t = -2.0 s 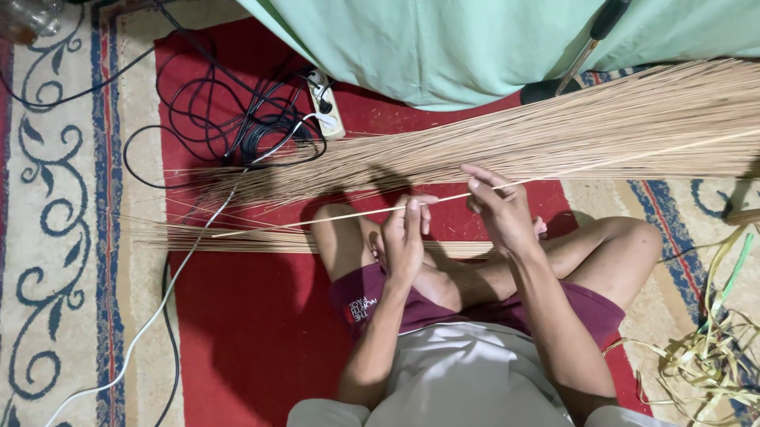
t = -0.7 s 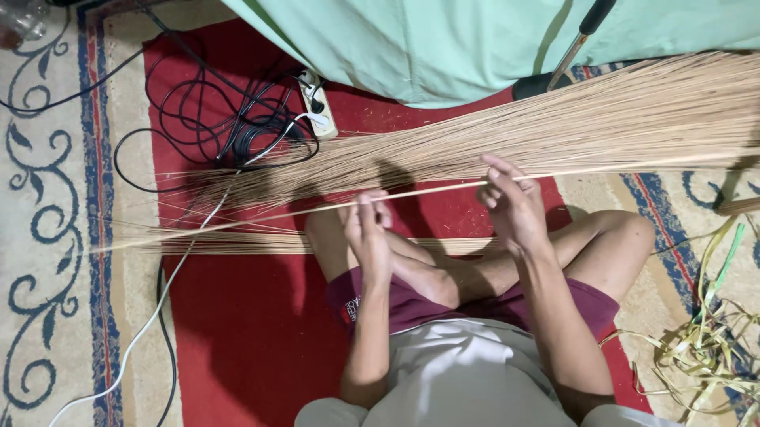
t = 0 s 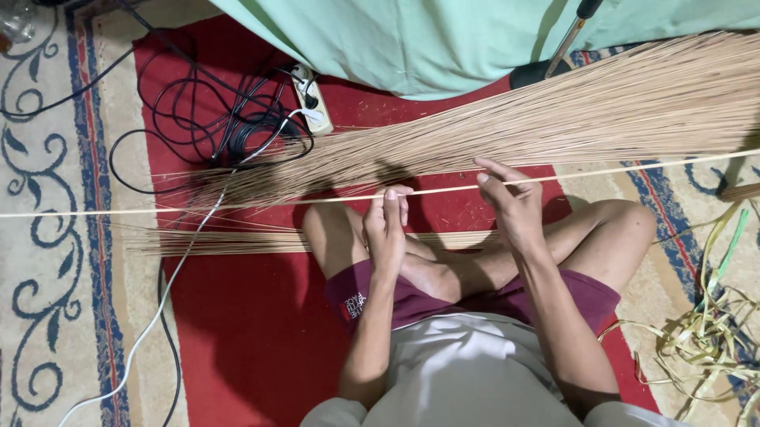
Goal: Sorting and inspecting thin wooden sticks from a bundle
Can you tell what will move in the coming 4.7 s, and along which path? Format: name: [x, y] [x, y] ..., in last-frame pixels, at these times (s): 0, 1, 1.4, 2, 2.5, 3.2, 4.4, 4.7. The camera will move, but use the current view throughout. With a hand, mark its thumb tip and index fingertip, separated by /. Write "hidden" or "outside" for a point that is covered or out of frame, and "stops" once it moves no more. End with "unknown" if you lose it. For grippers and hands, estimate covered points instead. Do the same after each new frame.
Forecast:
thin wooden stick: [386, 196] [273, 204] [242, 210] [231, 216] [228, 238] [240, 215] [245, 206] [254, 199]
left hand: [390, 192]/[411, 193] [406, 192]/[429, 193] [407, 195]/[431, 195] [422, 198]/[446, 201] [418, 207]/[439, 207] [407, 208]/[430, 210] [453, 214]/[462, 212] [456, 214]/[466, 212]
right hand: [479, 181]/[479, 160] [489, 181]/[485, 164] [492, 182]/[485, 169] [494, 187]/[484, 192] [525, 186]/[502, 207] [503, 211]/[493, 216] [510, 213]/[502, 230] [512, 209]/[507, 243]

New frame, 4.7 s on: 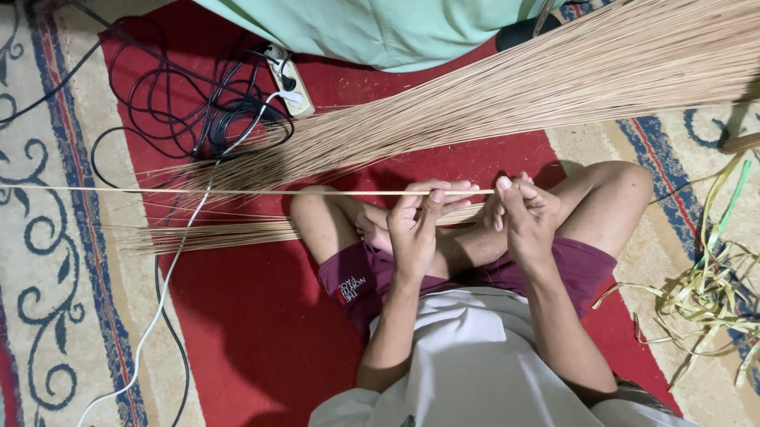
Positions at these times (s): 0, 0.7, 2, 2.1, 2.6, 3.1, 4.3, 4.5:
thin wooden stick: [214, 192] [277, 172] [340, 181] stops
thin wooden stick: hidden hidden hidden hidden [485, 105] [536, 126] [570, 144] [562, 165]
left hand: [438, 190]/[449, 187] [252, 164]/[261, 165] [293, 158]/[302, 175] [314, 154]/[321, 172] [380, 140]/[379, 130] [378, 176]/[397, 164] [365, 199]/[390, 199] [355, 200]/[384, 197]
right hand: [498, 180]/[495, 215] [562, 126]/[566, 129] [485, 92]/[486, 105] [485, 87]/[488, 101] [562, 71]/[560, 80] [512, 111]/[500, 120] [453, 170]/[440, 154] [451, 181]/[437, 166]

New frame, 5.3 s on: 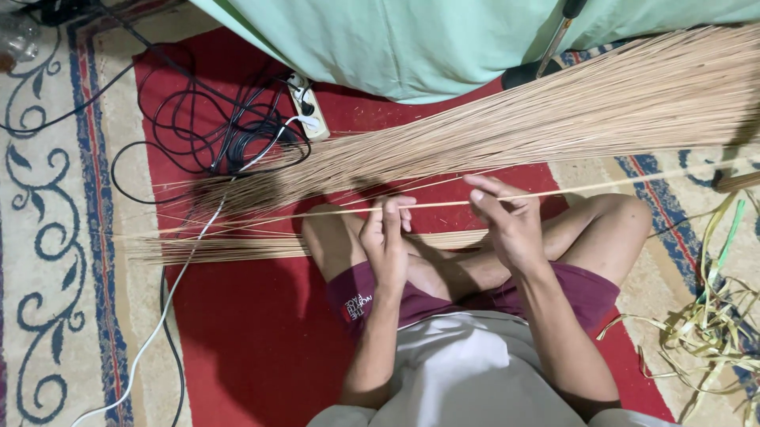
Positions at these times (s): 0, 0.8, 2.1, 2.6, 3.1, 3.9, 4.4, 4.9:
thin wooden stick: [499, 198] [413, 204] [361, 205] [315, 209] [277, 227] [238, 237] [233, 204] [262, 237]
left hand: [389, 204]/[415, 203] [386, 201]/[412, 202] [406, 198]/[433, 201] [403, 199]/[430, 204] [409, 205]/[441, 209] [423, 205]/[452, 211] [395, 203]/[412, 196] [426, 205]/[436, 206]
right hand: [473, 198]/[467, 182] [476, 197]/[473, 175] [504, 190]/[496, 174] [506, 198]/[492, 187] [503, 204]/[491, 190] [504, 203]/[488, 204] [523, 195]/[513, 204] [530, 187]/[506, 206]

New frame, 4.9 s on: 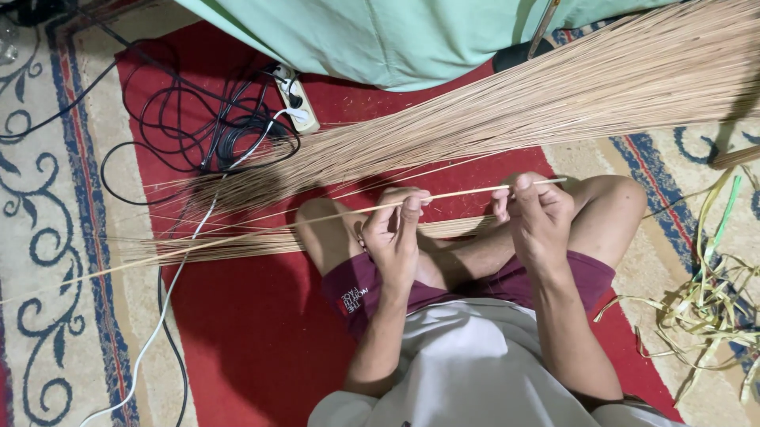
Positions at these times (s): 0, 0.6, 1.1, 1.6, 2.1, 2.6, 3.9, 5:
thin wooden stick: [249, 236] [264, 238] [288, 264] [294, 256] [290, 250] [295, 252] [252, 202] [336, 194]
left hand: [414, 196]/[425, 195] [431, 205]/[439, 202] [434, 201]/[438, 197] [418, 202]/[426, 198] [427, 204]/[435, 201] [425, 206]/[433, 201] [422, 191]/[439, 192] [227, 205]/[244, 199]
right hand: [521, 172]/[498, 192] [475, 193]/[467, 207] [475, 184]/[463, 192] [469, 207]/[471, 181] [464, 197]/[456, 206] [475, 196]/[475, 191] [489, 189]/[479, 185] [554, 135]/[564, 139]

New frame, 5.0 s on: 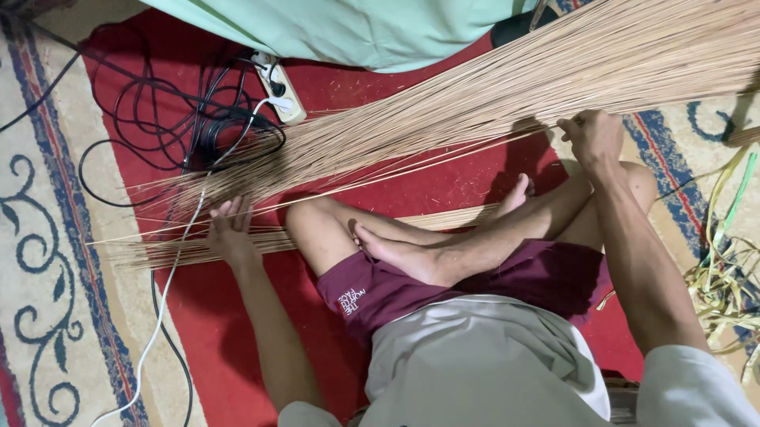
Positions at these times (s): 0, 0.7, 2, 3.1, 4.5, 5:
thin wooden stick: [327, 193] [372, 186] [392, 199] stops
thin wooden stick: hidden hidden [473, 139] [485, 120] [588, 142] [610, 143]
left hand: [212, 212]/[230, 203] [270, 206]/[272, 215] [280, 210]/[271, 216] [256, 191]/[259, 194] [371, 239]/[394, 240] [362, 229]/[389, 219]
right hand: [559, 119]/[569, 123] [575, 137]/[616, 131] [584, 97]/[575, 102] [640, 41]/[632, 53] [448, 195]/[437, 205] [446, 186]/[434, 175]

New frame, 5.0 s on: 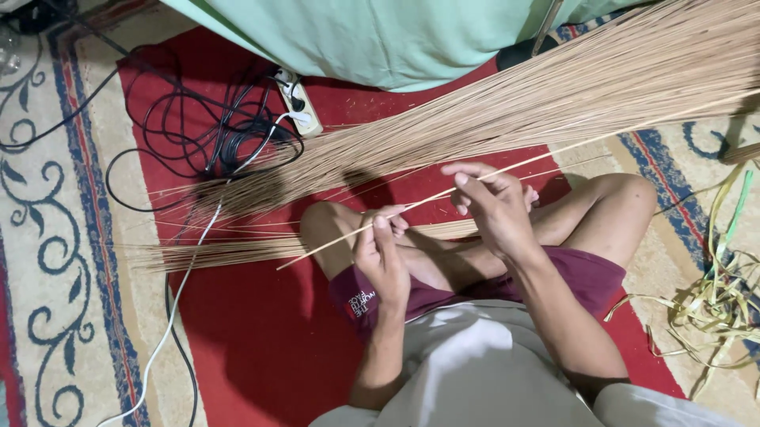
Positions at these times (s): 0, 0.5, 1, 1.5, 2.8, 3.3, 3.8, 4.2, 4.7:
thin wooden stick: [606, 135] [572, 151] [520, 172] [484, 188] [398, 202] [378, 213] [320, 216] [281, 218] [253, 230]
left hand: [378, 215]/[402, 208] [361, 210]/[383, 206] [373, 219]/[401, 216] [343, 214]/[370, 211] [361, 202]/[387, 200] [382, 205]/[409, 209] [371, 203]/[400, 205] [388, 203]/[418, 205] [392, 210]/[411, 210]
right hand: [456, 178]/[444, 168] [476, 169]/[461, 163] [446, 191]/[436, 179] [466, 181]/[453, 171] [490, 180]/[493, 154] [485, 190]/[485, 169] [512, 172]/[506, 154] [516, 178]/[506, 164] [504, 193]/[489, 190]

